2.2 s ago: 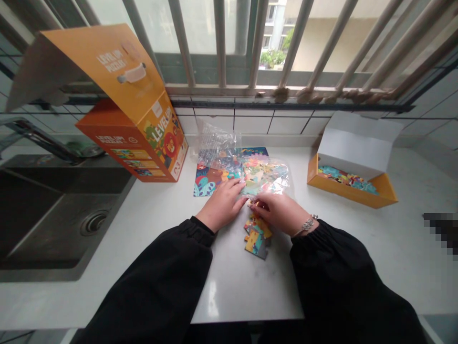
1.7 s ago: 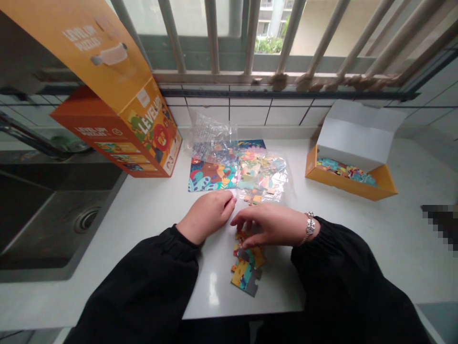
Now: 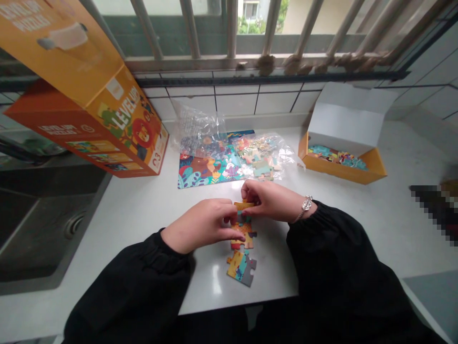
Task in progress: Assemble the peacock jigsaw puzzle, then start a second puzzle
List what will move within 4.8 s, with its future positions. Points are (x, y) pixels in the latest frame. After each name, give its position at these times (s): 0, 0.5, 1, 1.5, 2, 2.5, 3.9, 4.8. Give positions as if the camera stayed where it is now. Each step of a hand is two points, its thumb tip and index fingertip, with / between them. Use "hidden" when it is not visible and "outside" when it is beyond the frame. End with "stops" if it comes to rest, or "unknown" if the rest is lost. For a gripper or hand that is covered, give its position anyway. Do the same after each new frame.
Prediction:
yellow, teal and grey puzzle piece: (241, 267) (229, 245) (218, 224) (207, 214) (209, 216) (208, 217) (212, 235) (212, 235)
hippo-head puzzle piece: (244, 210) (230, 215) (247, 209) (228, 212) (230, 213) (228, 214) (234, 233) (234, 233)
orange savanna puzzle piece: (243, 237) (243, 237) (243, 237) hidden hidden hidden (266, 217) (217, 208)
left hand: (243, 238)/(231, 227) (256, 302)/(251, 275) (211, 238)/(224, 238) (215, 225)/(217, 209) (216, 224)/(219, 210) (217, 222)/(224, 212) (225, 228)/(226, 224) (215, 206)/(213, 188)
right hand: (246, 213)/(246, 201) (231, 209)/(228, 200) (248, 204)/(242, 200) (227, 208)/(224, 202) (230, 211)/(224, 205) (229, 207)/(225, 207) (264, 225)/(275, 217) (222, 204)/(211, 201)

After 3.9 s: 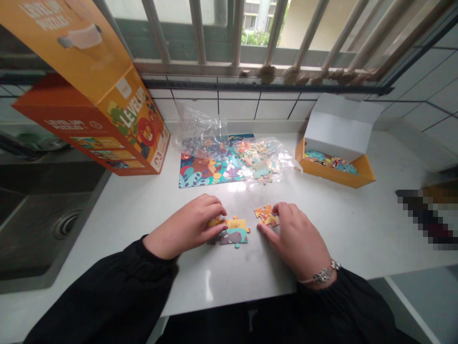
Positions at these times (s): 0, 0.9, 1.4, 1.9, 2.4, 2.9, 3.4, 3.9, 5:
orange savanna puzzle piece: (266, 216) (220, 205) (216, 203) (226, 203) (227, 206) (215, 210) (215, 210) (235, 206) (234, 208)
left hand: (226, 226)/(227, 222) (217, 204)/(215, 187) (215, 204)/(207, 208) (220, 207)/(215, 210) (214, 208)/(211, 205) (209, 211)/(208, 206) (209, 207)/(209, 203) (213, 224)/(209, 213) (227, 225)/(228, 215)
right hand: (263, 224)/(274, 216) (223, 203)/(213, 199) (221, 197)/(218, 191) (233, 196)/(230, 195) (233, 198)/(230, 199) (223, 201)/(220, 202) (223, 199)/(220, 200) (241, 196)/(239, 199) (240, 210)/(240, 205)

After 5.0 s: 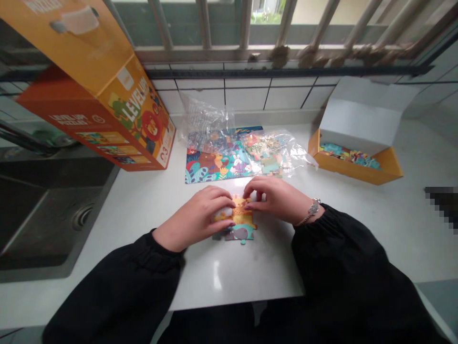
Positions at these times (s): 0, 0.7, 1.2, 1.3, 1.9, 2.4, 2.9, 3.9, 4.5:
teal and green puzzle piece: hidden hidden (278, 178) (279, 179) (257, 190) (259, 187) (255, 188) (266, 230) (281, 231)
left hand: (235, 223)/(236, 212) (252, 215)/(246, 210) (248, 211)/(244, 211) (248, 211)/(244, 211) (248, 202)/(242, 201) (238, 190)/(228, 189) (231, 182)/(223, 191) (223, 179)/(221, 177) (227, 182)/(224, 180)
right hand: (248, 207)/(249, 202) (258, 176)/(263, 152) (270, 185)/(276, 175) (270, 189)/(279, 178) (244, 202)/(250, 195) (261, 167)/(257, 176) (254, 176)/(253, 176) (255, 208)/(262, 208) (294, 235)/(273, 225)

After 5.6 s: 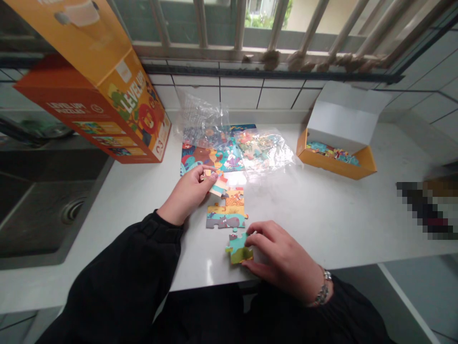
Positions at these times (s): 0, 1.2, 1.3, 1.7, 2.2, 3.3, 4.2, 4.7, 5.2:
yellow puzzle piece with grey patch: hidden hidden hidden hidden (226, 185) (215, 200) (216, 197) stops
cream, red and teal puzzle piece: (217, 183) (220, 189) (219, 189) (222, 183) hidden (249, 198) stops
left hand: (220, 176)/(218, 174) (226, 182)/(222, 180) (226, 182)/(222, 180) (225, 177)/(221, 174) (223, 170)/(220, 178) (216, 186)/(219, 190) (222, 191)/(223, 191) (224, 191)/(220, 191) (225, 195)/(221, 181)
right hand: (249, 259)/(249, 247) (240, 255)/(237, 238) (239, 254)/(235, 236) (242, 240)/(238, 218) (236, 182)/(239, 185) (245, 178)/(249, 190) stops

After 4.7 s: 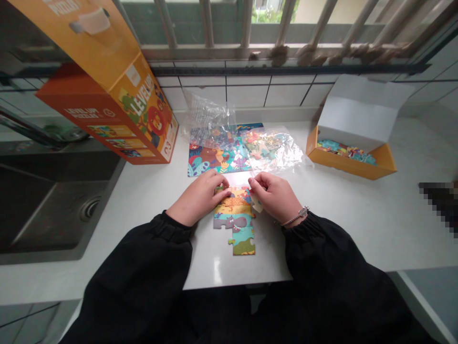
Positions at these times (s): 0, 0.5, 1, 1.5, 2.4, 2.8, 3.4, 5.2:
cream, red and teal puzzle piece: (255, 201) (256, 201) (255, 198) (245, 190) (293, 186) hidden hidden hidden
left hand: (231, 191)/(227, 191) (231, 195)/(227, 181) (233, 190)/(230, 183) (244, 194)/(237, 198) (228, 191)/(227, 191) stops
right hand: (249, 181)/(255, 191) (249, 180)/(255, 192) (250, 177)/(253, 188) (242, 185)/(245, 186) (293, 173)/(297, 165) (283, 167)/(280, 161) (254, 158)/(256, 144) (258, 158)/(263, 147)

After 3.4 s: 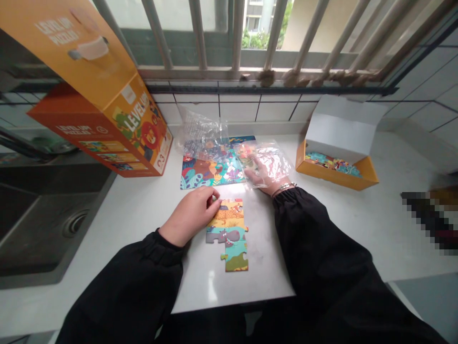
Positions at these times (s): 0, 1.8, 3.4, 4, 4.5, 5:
light blue puzzle piece: hidden hidden hidden (269, 211) (311, 198) (314, 198)
yellow puzzle piece with dark red marks: hidden hidden hidden (286, 216) (304, 222) (304, 222)

